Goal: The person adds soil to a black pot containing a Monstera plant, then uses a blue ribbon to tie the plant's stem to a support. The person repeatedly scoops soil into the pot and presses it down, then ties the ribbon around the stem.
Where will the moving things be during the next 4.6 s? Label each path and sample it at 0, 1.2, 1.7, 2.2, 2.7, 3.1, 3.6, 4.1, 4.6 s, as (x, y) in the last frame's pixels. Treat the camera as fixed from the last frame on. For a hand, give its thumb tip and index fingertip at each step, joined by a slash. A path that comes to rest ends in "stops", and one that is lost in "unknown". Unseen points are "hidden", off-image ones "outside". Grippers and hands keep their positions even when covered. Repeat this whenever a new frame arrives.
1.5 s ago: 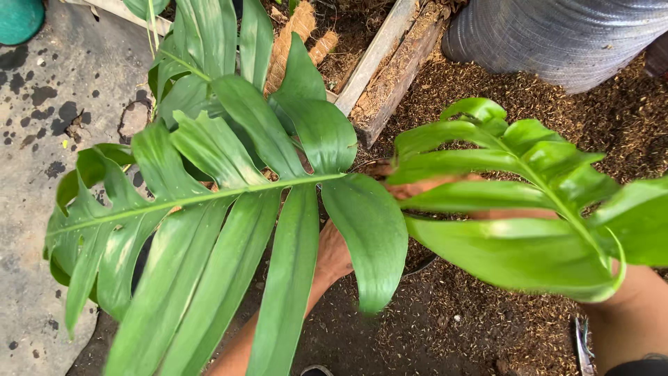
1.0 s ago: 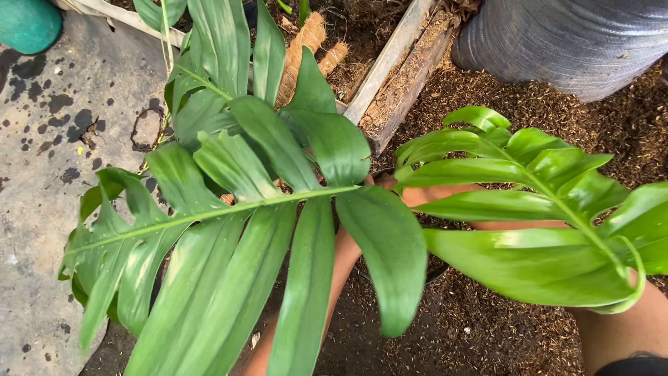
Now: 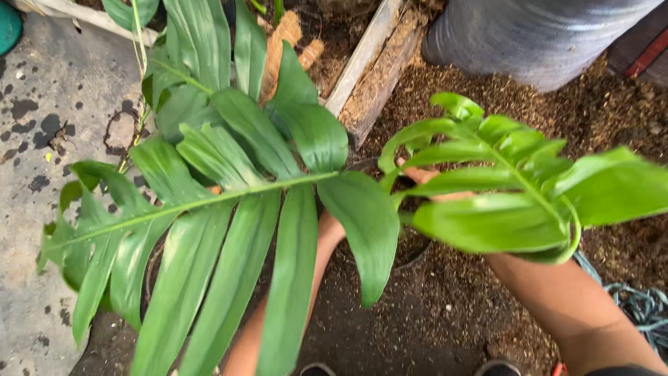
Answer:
left hand: (373, 192)/(375, 182) (338, 242)/(336, 238) (379, 270)/(380, 260) (358, 260)/(356, 249) (381, 237)/(355, 199) (397, 299)/(394, 263) (401, 271)/(397, 253) (362, 239)/(346, 217) (361, 213)/(353, 185)
right hand: (398, 192)/(393, 172) (416, 231)/(411, 196) (422, 276)/(424, 250) (414, 258)/(412, 235) (423, 217)/(411, 198) (456, 235)/(464, 214) (451, 183)/(460, 165) (491, 168)/(487, 148) (391, 165)/(383, 142)

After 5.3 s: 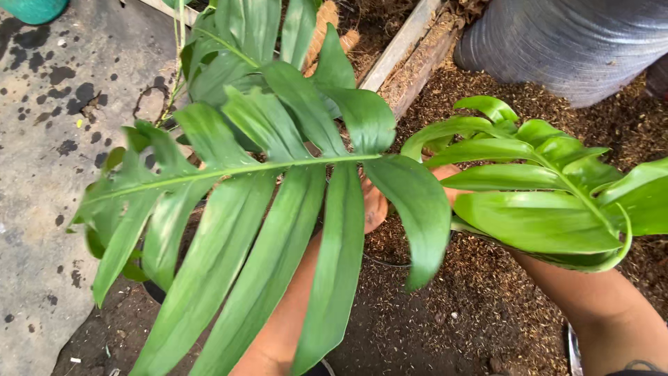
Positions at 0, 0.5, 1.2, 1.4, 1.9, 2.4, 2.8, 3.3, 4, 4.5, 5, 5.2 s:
left hand: (382, 189)/(385, 165) (384, 249)/(374, 212) (374, 247)/(364, 216) (391, 266)/(365, 217) (389, 239)/(373, 187) (402, 240)/(390, 200) (400, 240)/(396, 230) (363, 228)/(370, 206) (391, 249)/(365, 194) (369, 240)/(353, 200) (349, 164)/(338, 157) (350, 158)/(340, 154)
right hand: (432, 188)/(425, 164) (421, 238)/(436, 209) (399, 259)/(405, 227) (399, 234)/(416, 189) (442, 242)/(459, 198) (412, 256)/(418, 224) (394, 257)/(412, 223) (368, 256)/(375, 228) (400, 263)/(425, 211) (448, 241)/(448, 229) (390, 260)/(379, 262) (398, 260)/(394, 260)

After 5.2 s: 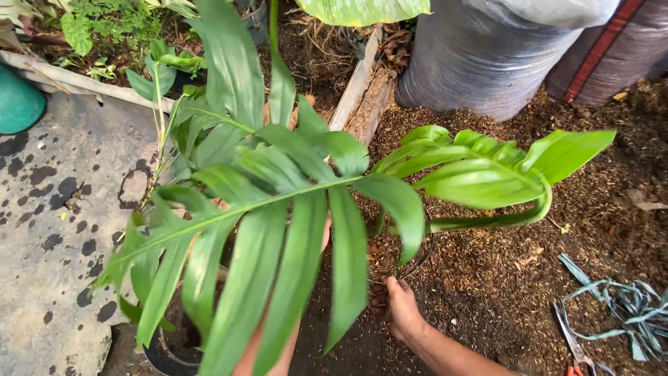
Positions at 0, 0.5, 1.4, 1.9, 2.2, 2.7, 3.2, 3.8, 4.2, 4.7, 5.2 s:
black pot with Monstera plant: (381, 232) (400, 221) (429, 191) (387, 196) (392, 199) (376, 231) (374, 235) (375, 252) stops
left hand: (324, 194)/(315, 193) (338, 209)/(333, 210) (374, 181)/(377, 190) (352, 171)/(353, 174) (339, 180)/(339, 181) (314, 199)/(312, 198) (318, 231)/(310, 226) (384, 358)/(384, 345) (424, 348)/(425, 337) (428, 355)/(430, 348) (353, 332)/(343, 331)
right hand: (387, 278)/(385, 280) (431, 249)/(421, 255) (488, 206)/(476, 213) (431, 214)/(427, 222) (400, 237)/(398, 243) (359, 273)/(369, 271) (387, 332)/(386, 322) (639, 301)/(629, 291) (597, 341)/(607, 338) (566, 327)/(581, 328) (490, 338)/(489, 340)

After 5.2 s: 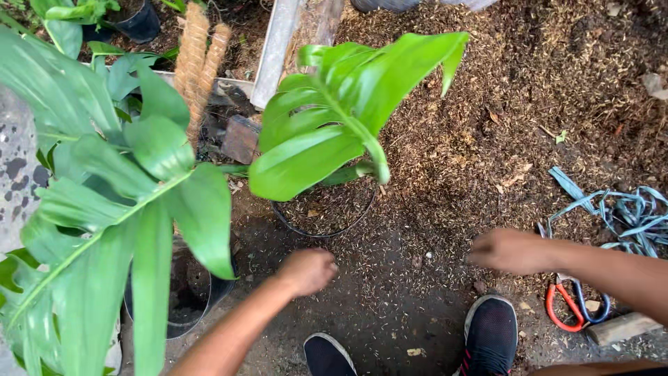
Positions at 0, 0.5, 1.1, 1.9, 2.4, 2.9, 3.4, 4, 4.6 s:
black pot with Monstera plant: (324, 190) (308, 182) (308, 194) (319, 190) stops
thin blue ribbon strip: outside outside outside outside outside outside outside (399, 227) (356, 248)
left hand: (332, 271)/(324, 270) (253, 204)/(251, 199) (268, 210)/(252, 194) (329, 290)/(325, 281) (361, 288)/(363, 277) (365, 276)/(367, 266) (423, 258)/(423, 249) (445, 208)/(445, 208) (434, 226)/(426, 224)
right hand: (472, 259)/(474, 259) (332, 224)/(326, 238) (580, 208)/(565, 196) (635, 235)/(650, 224) (587, 265)/(591, 250) (626, 224)/(624, 229) (661, 172)/(664, 177) (446, 239)/(446, 243) (432, 214)/(427, 214)

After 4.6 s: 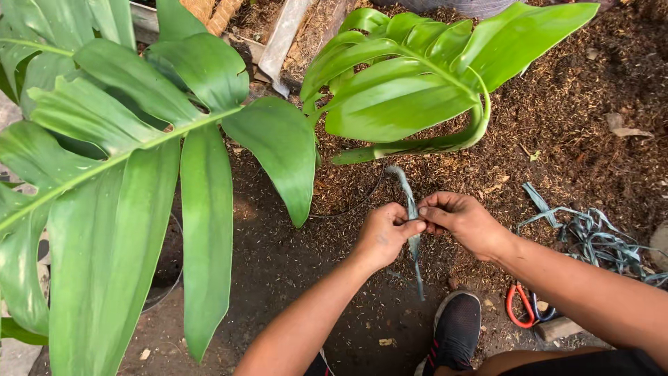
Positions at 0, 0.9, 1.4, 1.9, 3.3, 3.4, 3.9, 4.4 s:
thin blue ribbon strip: (413, 225) (411, 212) (414, 219) (418, 213) (655, 91) (595, 105) (484, 132) (408, 153)
split-off blue ribbon strip: hidden hidden hidden hidden (415, 285) (423, 279) (400, 213) (379, 230)
left hand: (423, 225)/(414, 223) (419, 222)/(411, 210) (409, 220)/(408, 219) (412, 223)/(408, 222) (386, 288)/(386, 286) (403, 282)/(404, 280) (433, 289)/(428, 261) (243, 171)/(234, 157)
right hand: (424, 214)/(417, 214) (419, 209)/(418, 215) (420, 221)/(418, 220) (421, 226)/(418, 226) (648, 109)/(649, 110) (606, 119)/(602, 115) (494, 134)/(492, 133) (429, 146)/(422, 134)

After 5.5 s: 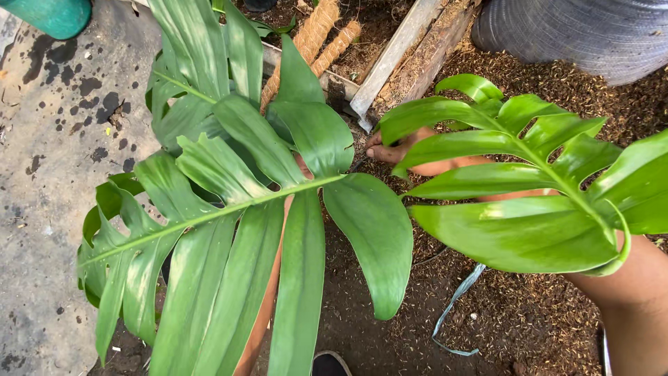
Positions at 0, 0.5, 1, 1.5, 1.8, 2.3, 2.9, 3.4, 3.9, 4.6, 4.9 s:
thin blue ribbon strip: hidden (375, 161) (415, 186) (465, 251) (456, 214) (450, 206) (456, 227) (453, 221) (454, 221) (334, 192) hidden
left hand: (315, 188)/(314, 179) (317, 190)/(316, 180) (327, 181)/(324, 171) (334, 174)/(333, 167) (333, 167)/(334, 162) (345, 168)/(345, 164) (343, 166)/(344, 167) (348, 158)/(348, 156) (349, 158)/(350, 152) (311, 179)/(316, 178) (301, 172)/(309, 169)
right hand: (371, 157)/(368, 151) (416, 174)/(413, 164) (503, 212)/(493, 191) (484, 236)/(480, 245) (482, 221)/(471, 223) (477, 212)/(469, 209) (472, 229)/(466, 232) (471, 223)/(466, 226) (472, 224)/(465, 225) (345, 206)/(342, 191) (327, 169)/(329, 148)

